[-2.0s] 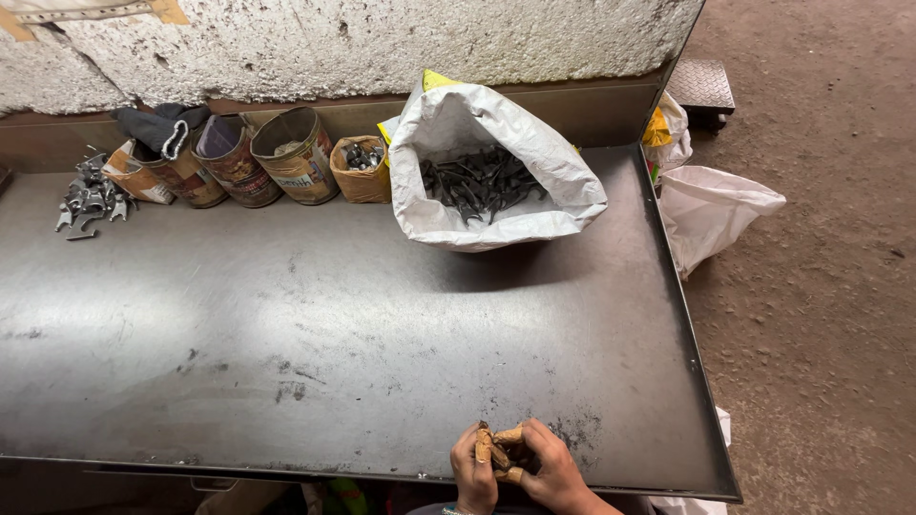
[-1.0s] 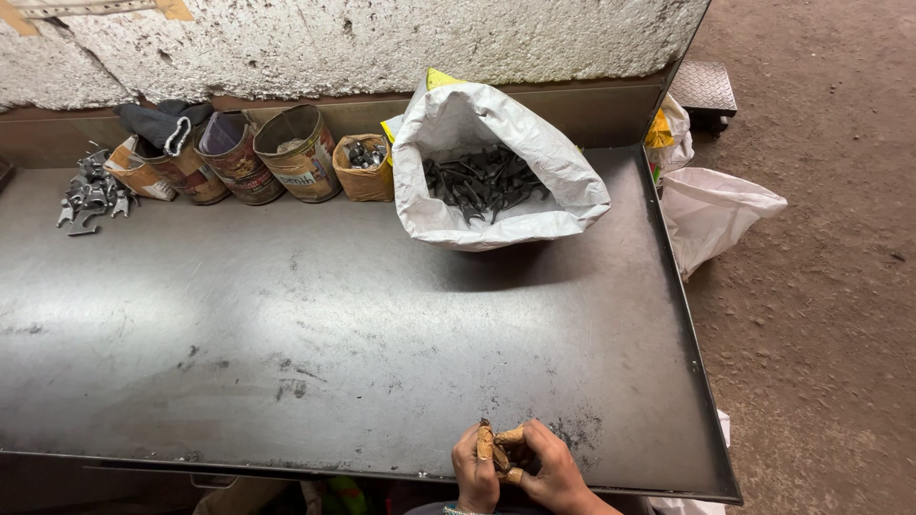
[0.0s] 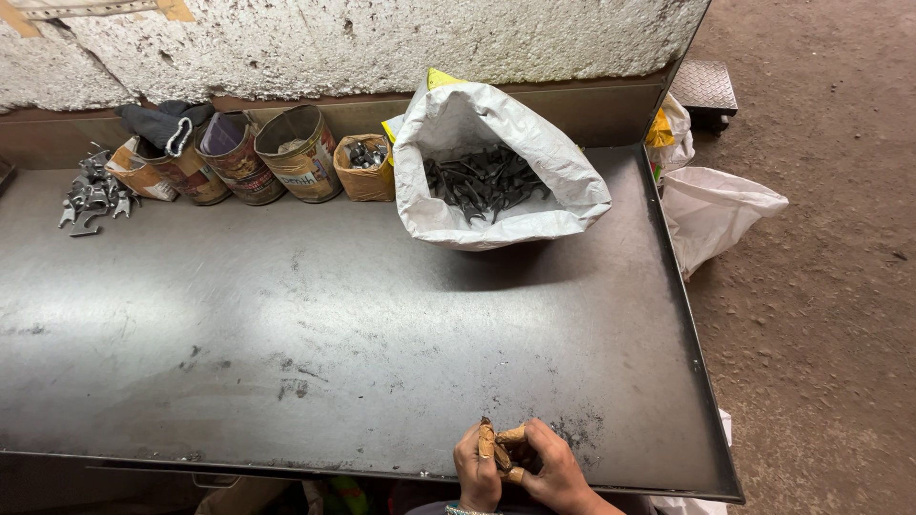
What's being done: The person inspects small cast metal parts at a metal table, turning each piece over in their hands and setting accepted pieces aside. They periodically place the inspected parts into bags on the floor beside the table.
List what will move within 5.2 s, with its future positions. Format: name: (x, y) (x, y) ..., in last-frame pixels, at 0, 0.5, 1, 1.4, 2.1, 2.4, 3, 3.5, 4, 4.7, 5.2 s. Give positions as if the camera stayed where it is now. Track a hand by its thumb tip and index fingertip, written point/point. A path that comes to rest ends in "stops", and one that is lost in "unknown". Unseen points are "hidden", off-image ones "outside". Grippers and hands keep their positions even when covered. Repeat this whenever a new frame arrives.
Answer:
left hand: (490, 437)/(496, 447) (472, 447)/(485, 456) (477, 439)/(489, 450) (481, 435)/(496, 445) (481, 436)/(497, 441) (481, 435)/(496, 441) (476, 433)/(493, 439) (481, 431)/(495, 443) stops

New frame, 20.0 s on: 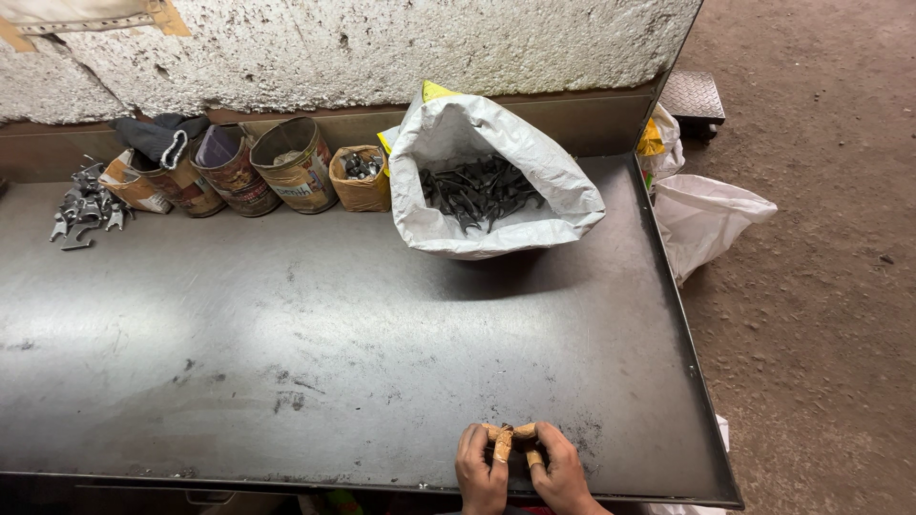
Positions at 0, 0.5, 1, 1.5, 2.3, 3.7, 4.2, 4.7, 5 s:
left hand: (501, 439)/(499, 437) (501, 440)/(498, 437) (501, 439)/(500, 437) (502, 439)/(499, 437) (504, 434)/(501, 434) (425, 429)/(418, 408) stops
right hand: (535, 453)/(528, 430) (534, 453)/(527, 431) (534, 451)/(529, 433) (534, 450)/(528, 433) (533, 442)/(530, 414) (484, 399)/(482, 389) (479, 409)/(477, 399) (493, 390)/(467, 403) (486, 414)/(474, 409)

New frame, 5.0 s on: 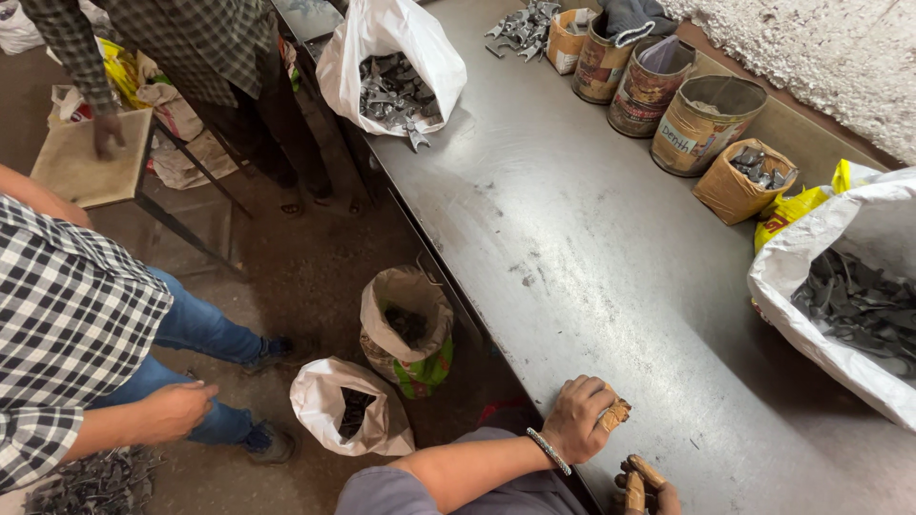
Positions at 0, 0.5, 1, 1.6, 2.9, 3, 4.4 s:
pile of fork-shaped cast metal parts: (396, 94) (396, 94) (396, 94) (396, 94) (396, 94) (396, 94) (670, 312)
left hand: (602, 422)/(609, 404) (624, 424)/(626, 412) outside outside (633, 464)/(636, 432) (632, 464)/(634, 434) (601, 312)/(588, 260)
right hand: (648, 465)/(637, 448) (628, 469)/(635, 456) (636, 445)/(625, 438) (598, 472)/(607, 454) (634, 506)/(638, 497) (639, 505)/(642, 494) (685, 403)/(700, 387)

